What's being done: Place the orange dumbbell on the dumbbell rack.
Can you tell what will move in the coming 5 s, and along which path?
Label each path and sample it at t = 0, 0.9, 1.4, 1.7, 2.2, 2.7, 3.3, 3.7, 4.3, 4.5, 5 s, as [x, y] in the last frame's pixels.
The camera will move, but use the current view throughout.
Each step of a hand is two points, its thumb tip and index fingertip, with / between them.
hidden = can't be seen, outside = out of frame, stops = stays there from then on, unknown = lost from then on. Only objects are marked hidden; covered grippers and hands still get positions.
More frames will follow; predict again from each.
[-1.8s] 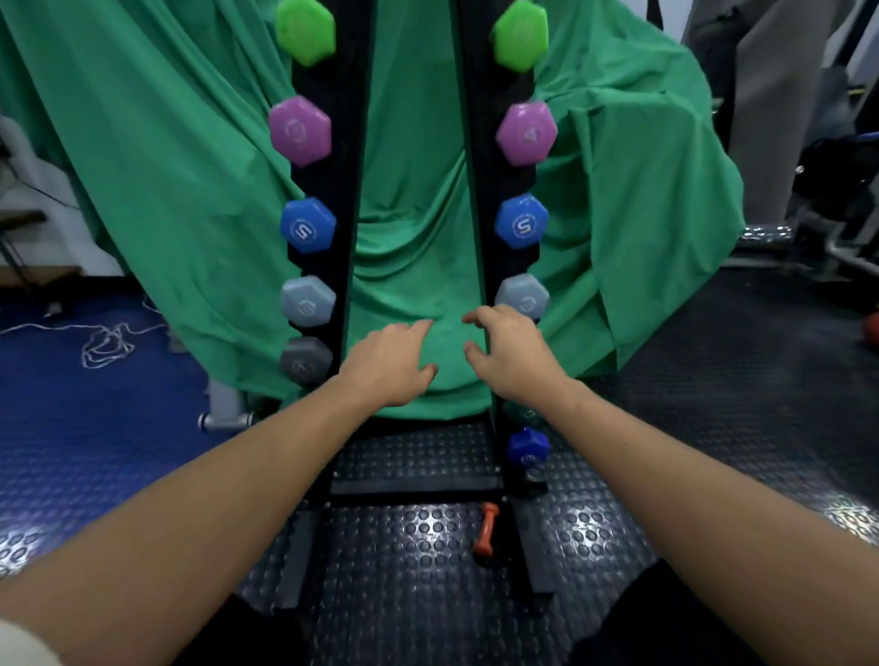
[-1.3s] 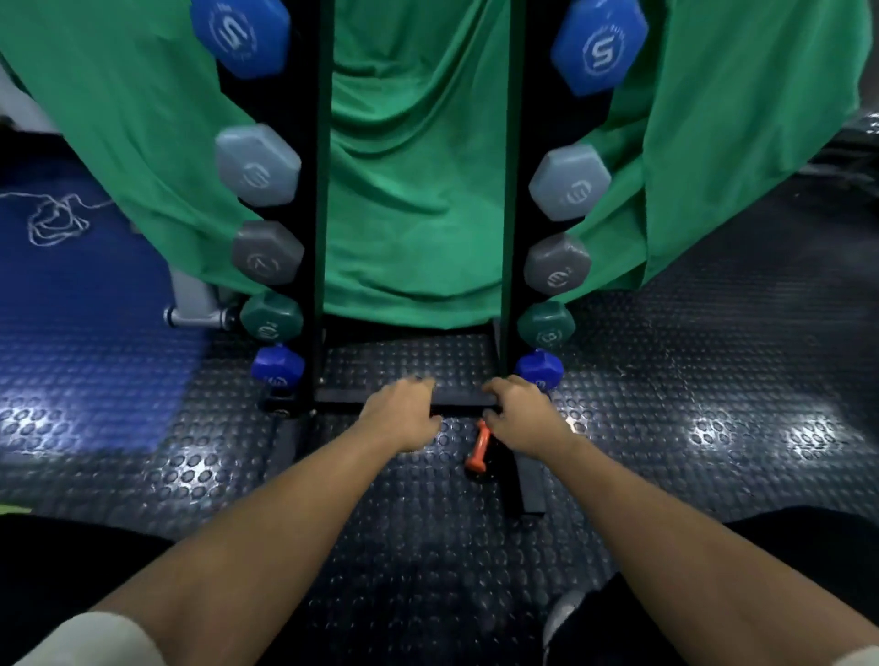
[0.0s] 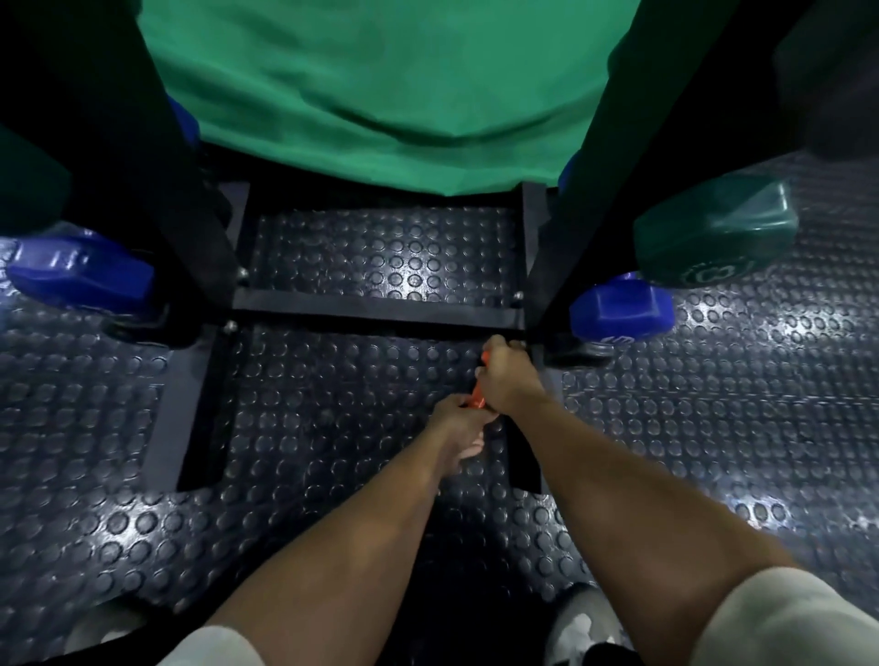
small orange dumbbell: [478, 391] [384, 191] hidden hidden hidden hidden hidden hidden hidden hidden hidden
left hand: [497, 412]/[488, 407] [330, 217]/[345, 160] unknown
right hand: [483, 371]/[489, 355] [444, 178]/[455, 151] unknown

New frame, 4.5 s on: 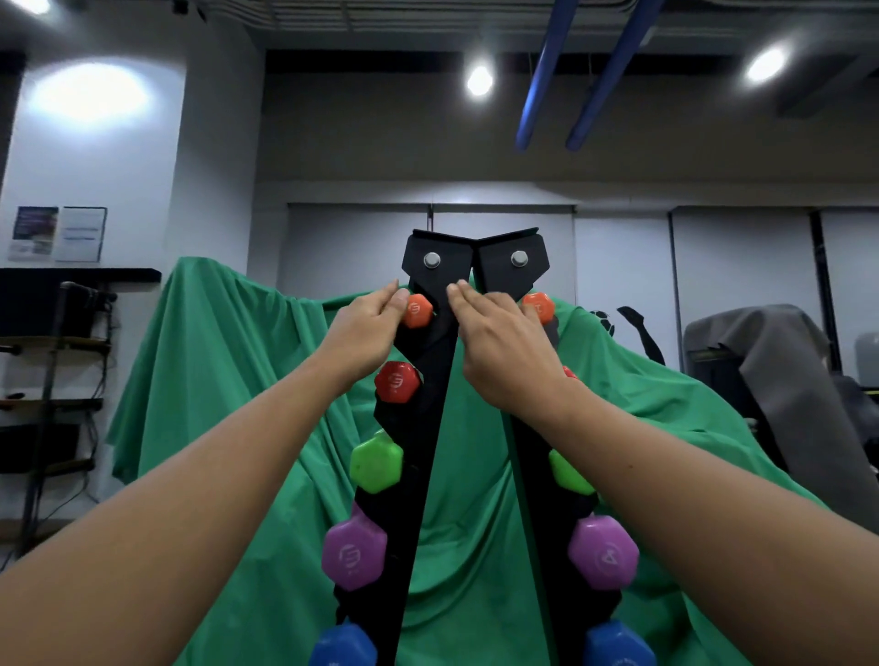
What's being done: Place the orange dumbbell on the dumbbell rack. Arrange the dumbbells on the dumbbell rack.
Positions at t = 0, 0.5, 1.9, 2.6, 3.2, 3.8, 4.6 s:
left hand: [404, 289]/[399, 281] [429, 329]/[399, 268] [399, 478]/[364, 411] [378, 526]/[352, 457] [328, 643]/[327, 599] outside outside
right hand: [476, 335]/[457, 279] [572, 336]/[561, 278] [576, 484]/[585, 418] [610, 528]/[610, 455] [628, 655]/[636, 608] outside outside

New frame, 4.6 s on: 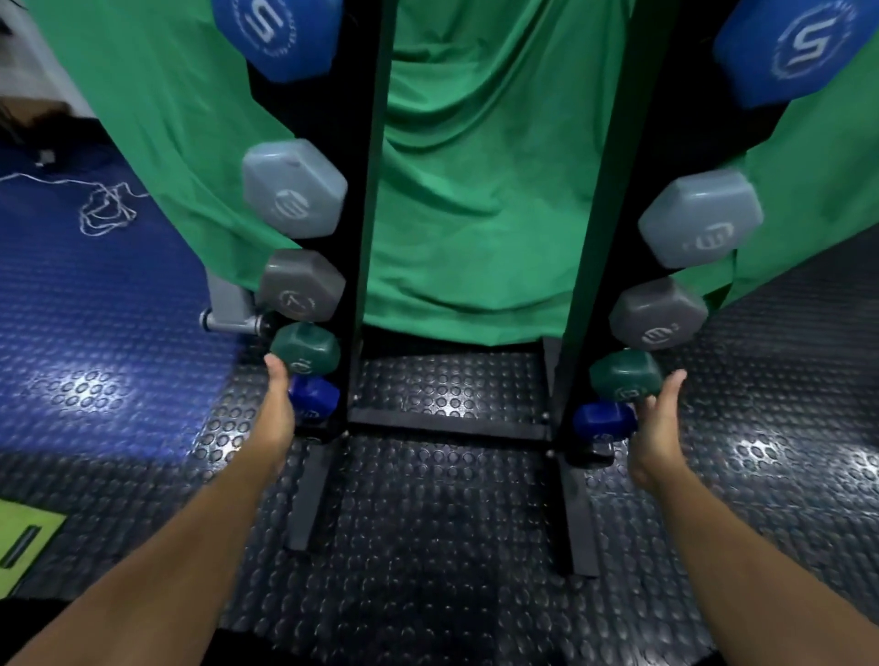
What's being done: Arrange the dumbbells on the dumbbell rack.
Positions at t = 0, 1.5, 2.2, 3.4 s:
left hand: [264, 359]/[313, 359] [238, 216]/[293, 268] outside/[238, 12] unknown
right hand: [678, 370]/[617, 371] [732, 266]/[631, 312] outside/[732, 161] unknown

